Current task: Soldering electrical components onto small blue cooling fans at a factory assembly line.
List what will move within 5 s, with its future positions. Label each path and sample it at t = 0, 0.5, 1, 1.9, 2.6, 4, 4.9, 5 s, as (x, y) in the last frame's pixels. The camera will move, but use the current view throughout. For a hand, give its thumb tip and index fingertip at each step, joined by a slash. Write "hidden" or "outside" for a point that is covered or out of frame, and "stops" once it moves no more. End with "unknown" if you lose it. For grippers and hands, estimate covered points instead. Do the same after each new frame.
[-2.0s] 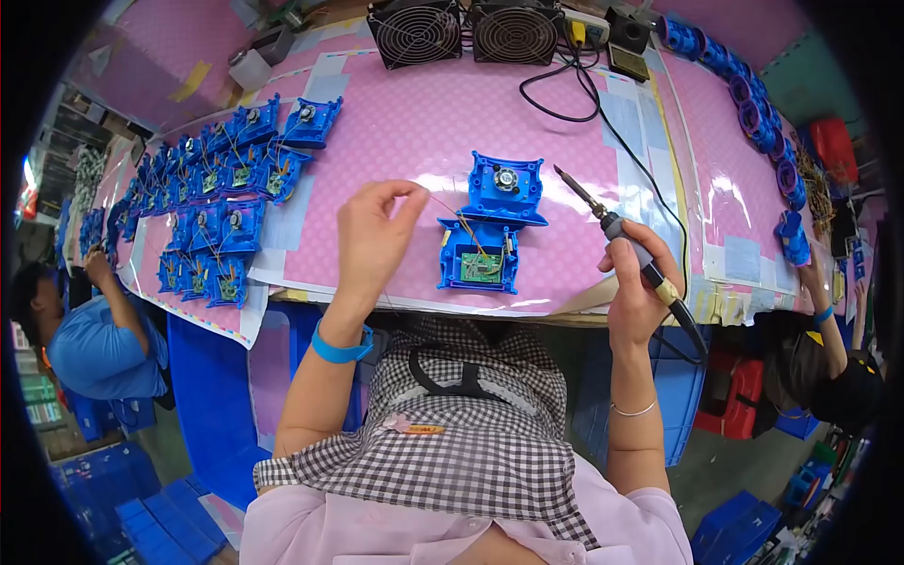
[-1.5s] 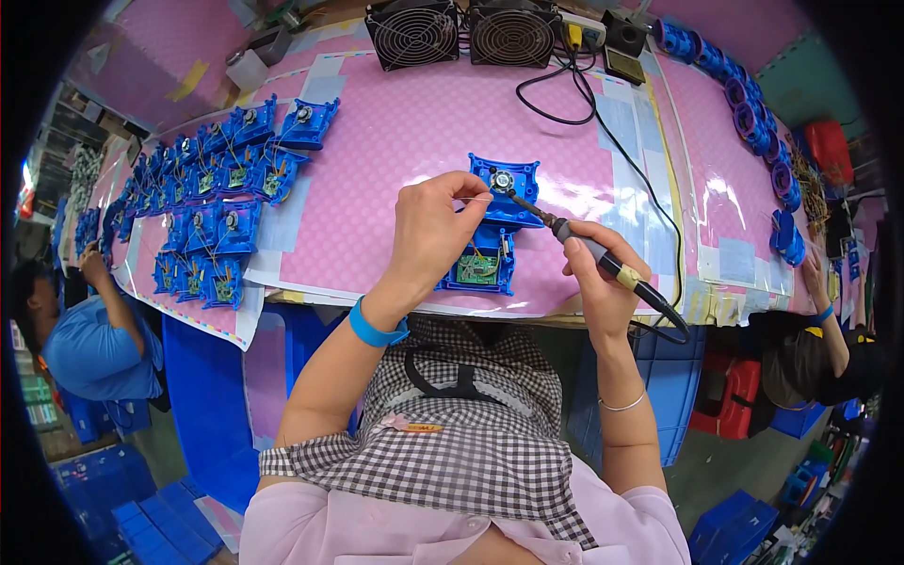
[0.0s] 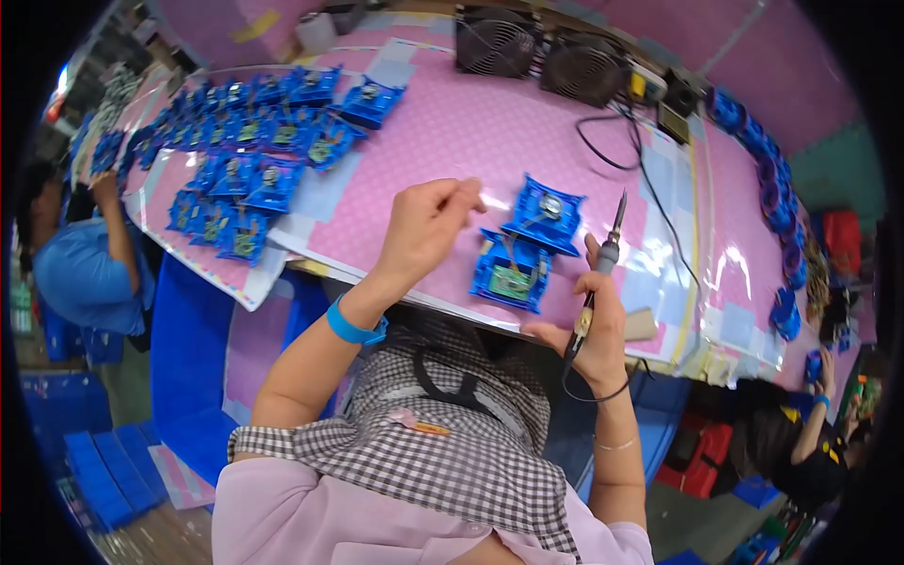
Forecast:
soldering iron: (602, 268) (415, 148) (796, 323) (662, 188) (636, 205) (621, 210) (641, 280) (648, 286)
blue two-part fan housing: (527, 244) (409, 118) (391, 120) stops
blue two-part fan housing: (785, 314) (785, 314) (793, 307) (636, 205) (587, 188) (523, 215) (510, 235) (510, 235)
left hand: (475, 186)/(473, 214) (363, 230)/(375, 231) (324, 210)/(344, 206) (480, 244)/(479, 241) (484, 176)/(480, 152) (468, 242)/(441, 240) (433, 208)/(428, 223) (429, 182)/(439, 196)
right hand: (537, 316)/(580, 289) (398, 155)/(408, 127) (784, 295)/(802, 314) (614, 226)/(645, 197) (594, 202)/(621, 212) (590, 196)/(609, 214) (613, 282)/(614, 272) (653, 298)/(635, 268)

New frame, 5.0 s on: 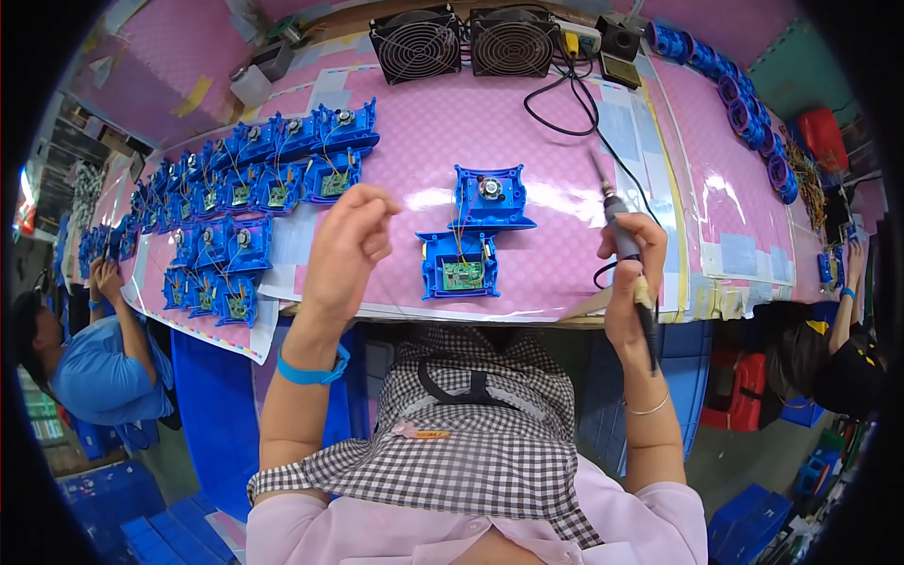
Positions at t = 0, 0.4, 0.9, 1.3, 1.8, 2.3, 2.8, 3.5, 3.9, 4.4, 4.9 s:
soldering iron: (626, 243) (583, 250) (574, 244) (585, 245) (594, 240) (599, 238) (594, 240) (594, 241) (597, 244) (611, 239) (618, 243)
left hand: (383, 202)/(396, 212) (457, 214)/(463, 202) (461, 211)/(468, 201) (464, 211)/(473, 199) (491, 208)/(497, 199) (476, 195)/(472, 184) (491, 213)/(489, 201) (495, 214)/(494, 203) (494, 213)/(493, 204) (493, 209)/(493, 209) (466, 200)/(464, 191)
right hand: (631, 254)/(610, 227) (571, 244)/(567, 228) (561, 236)/(556, 218) (573, 238)/(567, 219) (579, 229)/(576, 214) (583, 228)/(579, 212) (580, 230)/(576, 214) (579, 230)/(575, 214) (582, 234)/(579, 218) (601, 230)/(598, 213) (600, 240)/(607, 219)

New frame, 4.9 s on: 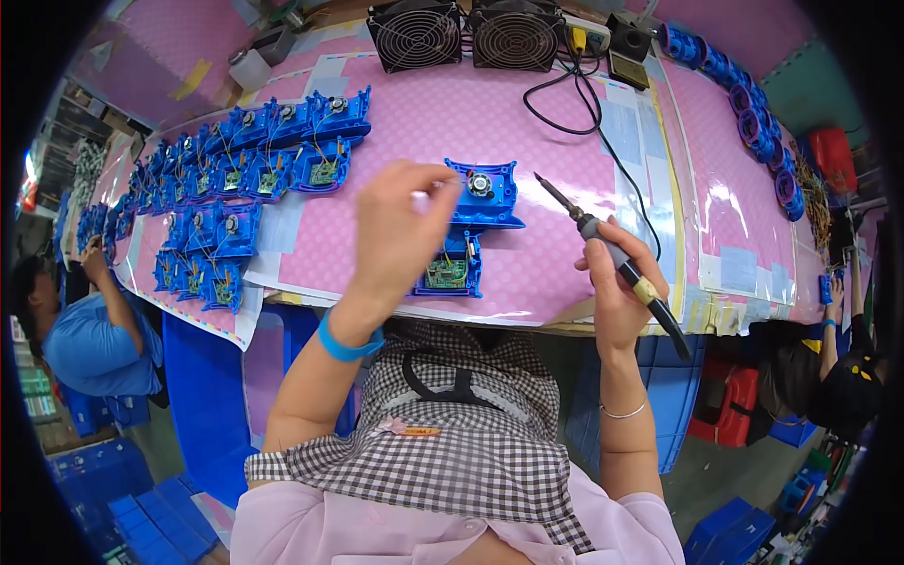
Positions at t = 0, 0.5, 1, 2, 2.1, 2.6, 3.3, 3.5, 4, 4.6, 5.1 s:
soldering iron: (610, 250) (592, 256) (565, 248) (642, 245) (642, 244) (499, 247) (364, 263) (338, 267) (315, 273) (698, 105) (683, 53)
blue two-part fan housing: (465, 227) (463, 227) (467, 228) (470, 227) (470, 227) (443, 230) (325, 262) (314, 274) (291, 285) (282, 244) (282, 244)
left hand: (452, 195)/(451, 186) (440, 198)/(435, 187) (461, 206)/(460, 194) (463, 204)/(465, 194) (462, 204)/(465, 194) (320, 231)/(331, 252) (347, 328)/(323, 307) (311, 330)/(295, 320) (303, 340)/(286, 335) (330, 251)/(345, 295) (111, 129)/(123, 158)
right hand: (591, 245)/(600, 224) (573, 250)/(576, 231) (544, 240)/(546, 222) (629, 239)/(628, 219) (628, 241)/(623, 223) (461, 294)/(481, 265) (363, 289)/(372, 287) (343, 298)/(344, 291) (323, 308)/(317, 297) (674, 81)/(692, 93) (664, 44)/(688, 44)

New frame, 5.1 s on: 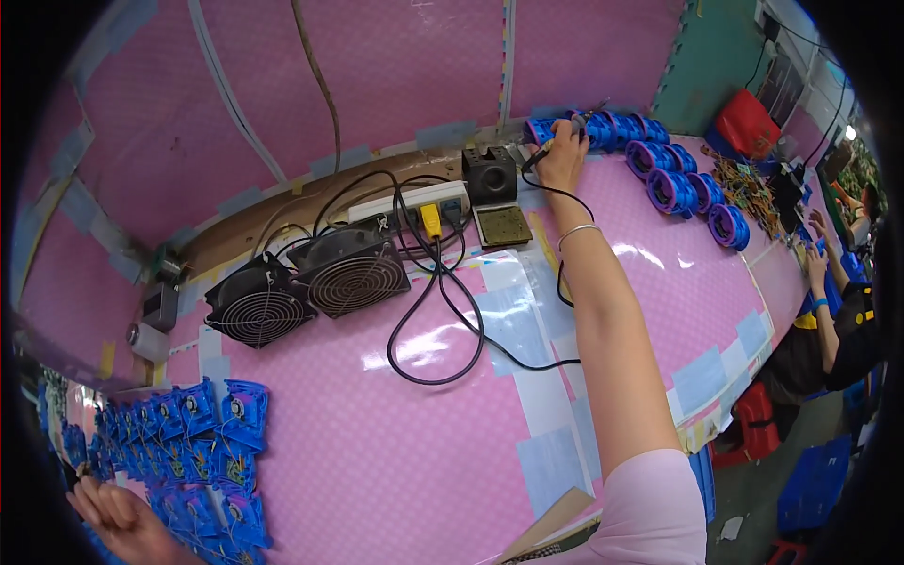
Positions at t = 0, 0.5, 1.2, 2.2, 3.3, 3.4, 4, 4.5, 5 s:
soldering iron: (554, 143) (616, 242) (487, 463) (463, 506) (493, 522) (493, 523) (493, 523) (515, 514) (511, 511)
blue two-part fan housing: (547, 131) (554, 242) (418, 517) (394, 526) stops
right hand: (530, 144)/(555, 129) (554, 270)/(594, 239) (436, 482)/(471, 471) (447, 509)/(447, 514) (479, 523)/(468, 503) (478, 523)/(467, 504) (473, 525)/(469, 504) (494, 514)/(491, 493) (490, 513)/(485, 493)

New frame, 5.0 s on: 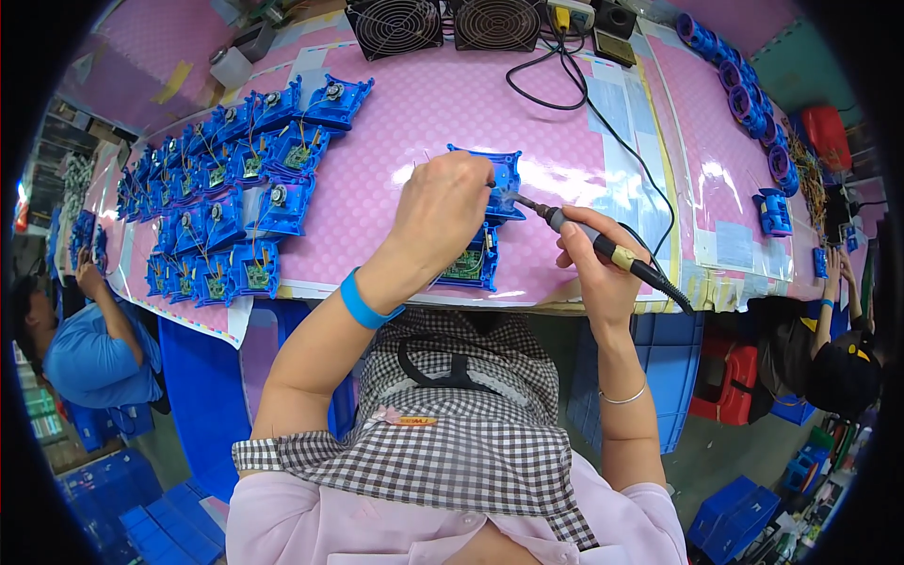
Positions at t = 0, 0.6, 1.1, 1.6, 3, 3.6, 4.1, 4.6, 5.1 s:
soldering iron: (586, 234) (589, 235) (590, 238) (597, 240) (599, 242) (625, 240) (585, 250) (566, 238) (567, 237)
left hand: (479, 183)/(478, 180) (438, 180)/(432, 180) (461, 175)/(459, 165) (486, 199)/(484, 189) (488, 200)/(484, 191) (489, 200)/(485, 192) (462, 188)/(459, 173) (467, 190)/(462, 183) (460, 196)/(462, 186)
right hand: (568, 228)/(568, 208) (570, 228)/(569, 208) (570, 231)/(572, 210) (577, 229)/(578, 210) (579, 233)/(580, 213) (610, 234)/(620, 209) (566, 242)/(566, 221) (546, 228)/(546, 211) (550, 228)/(549, 208)

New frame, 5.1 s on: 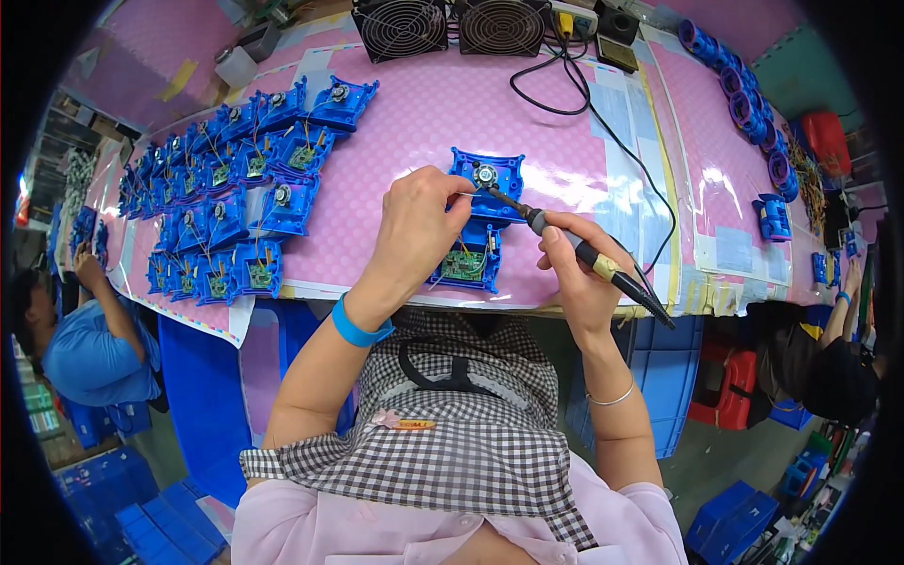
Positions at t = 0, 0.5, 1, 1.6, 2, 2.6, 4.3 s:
soldering iron: (568, 240) (625, 239) (493, 229) (698, 157) (777, 229) (573, 212) (567, 253)
blue two-part fan housing: (475, 219) (476, 220) (454, 210) (373, 119) stops
blue two-part fan housing: (773, 218) (773, 218) (773, 218) (773, 218) (763, 208) (508, 214) (470, 225)
left hand: (462, 199)/(464, 189) (463, 198)/(465, 188) (314, 188)/(329, 215) (326, 245)/(345, 237) (321, 241)/(348, 225) (472, 246)/(470, 247) (445, 204)/(447, 193)
right hand: (551, 231)/(550, 211) (613, 234)/(609, 212) (463, 280)/(479, 239) (689, 106)/(705, 105) (747, 221)/(775, 220) (536, 253)/(557, 229) (557, 245)/(552, 224)

